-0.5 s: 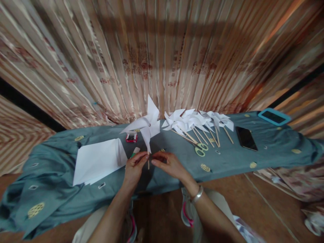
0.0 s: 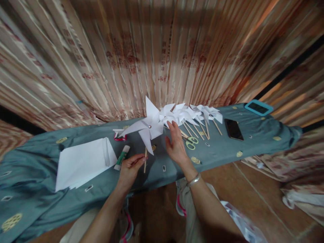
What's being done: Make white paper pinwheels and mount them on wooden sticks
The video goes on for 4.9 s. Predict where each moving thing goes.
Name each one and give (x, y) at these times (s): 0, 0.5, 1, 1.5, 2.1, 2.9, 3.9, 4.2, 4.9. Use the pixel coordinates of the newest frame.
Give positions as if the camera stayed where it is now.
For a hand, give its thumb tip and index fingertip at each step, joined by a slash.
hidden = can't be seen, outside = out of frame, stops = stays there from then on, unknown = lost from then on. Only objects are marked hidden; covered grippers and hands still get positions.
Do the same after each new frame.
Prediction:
white paper pinwheel on a wooden stick: (150, 127) (159, 127) (151, 125) (149, 126) (153, 124) (152, 122) (147, 122) (147, 121) (149, 123)
left hand: (148, 158)/(146, 155) (153, 160)/(152, 158) (150, 155)/(148, 154) (147, 151)/(145, 150) (150, 153)/(148, 151) (149, 153)/(146, 150) (148, 153)/(147, 151) (149, 153)/(148, 151) (151, 154)/(151, 151)
right hand: (168, 138)/(167, 123) (176, 138)/(173, 118) (176, 136)/(171, 129) (162, 141)/(155, 149) (154, 145)/(153, 150) (167, 142)/(163, 146) (162, 141)/(158, 141) (154, 145)/(152, 146) (148, 150)/(149, 152)

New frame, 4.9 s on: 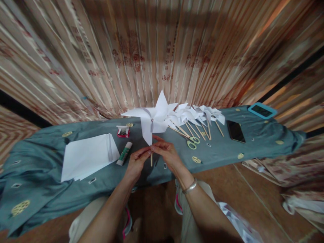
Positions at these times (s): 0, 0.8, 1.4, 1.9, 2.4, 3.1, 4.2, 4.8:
white paper pinwheel on a wooden stick: (152, 120) (156, 124) (154, 123) (157, 121) (160, 118) (151, 122) (154, 124) (161, 128)
left hand: (153, 151)/(153, 148) (156, 155)/(156, 154) (155, 152)/(154, 151) (155, 151)/(153, 149) (158, 153)/(156, 151) (152, 152)/(152, 151) (154, 153)/(152, 152) (160, 157)/(157, 156)
right hand: (150, 146)/(151, 149) (180, 125)/(177, 129) (166, 138)/(166, 140) (156, 143)/(158, 144) (161, 142)/(159, 139) (163, 144)/(160, 141) (170, 135)/(168, 133) (177, 125)/(173, 119)

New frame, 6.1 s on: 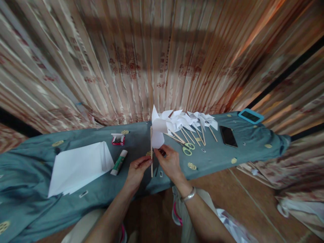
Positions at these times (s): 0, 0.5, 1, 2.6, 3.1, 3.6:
white paper pinwheel on a wooden stick: (156, 129) (152, 128) (156, 134) (215, 116) (208, 121) (208, 121)
left hand: (154, 160)/(151, 157) (154, 159)/(153, 157) (156, 164)/(154, 163) (161, 159)/(161, 157) (163, 165)/(165, 163) (160, 169)/(164, 168)
right hand: (156, 149)/(155, 152) (158, 148)/(156, 149) (174, 138)/(177, 131) (213, 135)/(215, 134) (214, 132)/(216, 138) (188, 138)/(187, 138)

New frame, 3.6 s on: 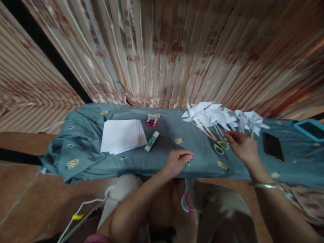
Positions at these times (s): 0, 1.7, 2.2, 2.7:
black smartphone: (273, 146) (266, 158) (217, 165) (275, 156)
left hand: (192, 156)/(196, 156) (179, 156)/(182, 158) (193, 160)/(194, 162) (191, 157)/(194, 158)
right hand: (226, 134)/(223, 134) (263, 166)/(265, 165) (231, 189)/(223, 176) (268, 158)/(281, 162)

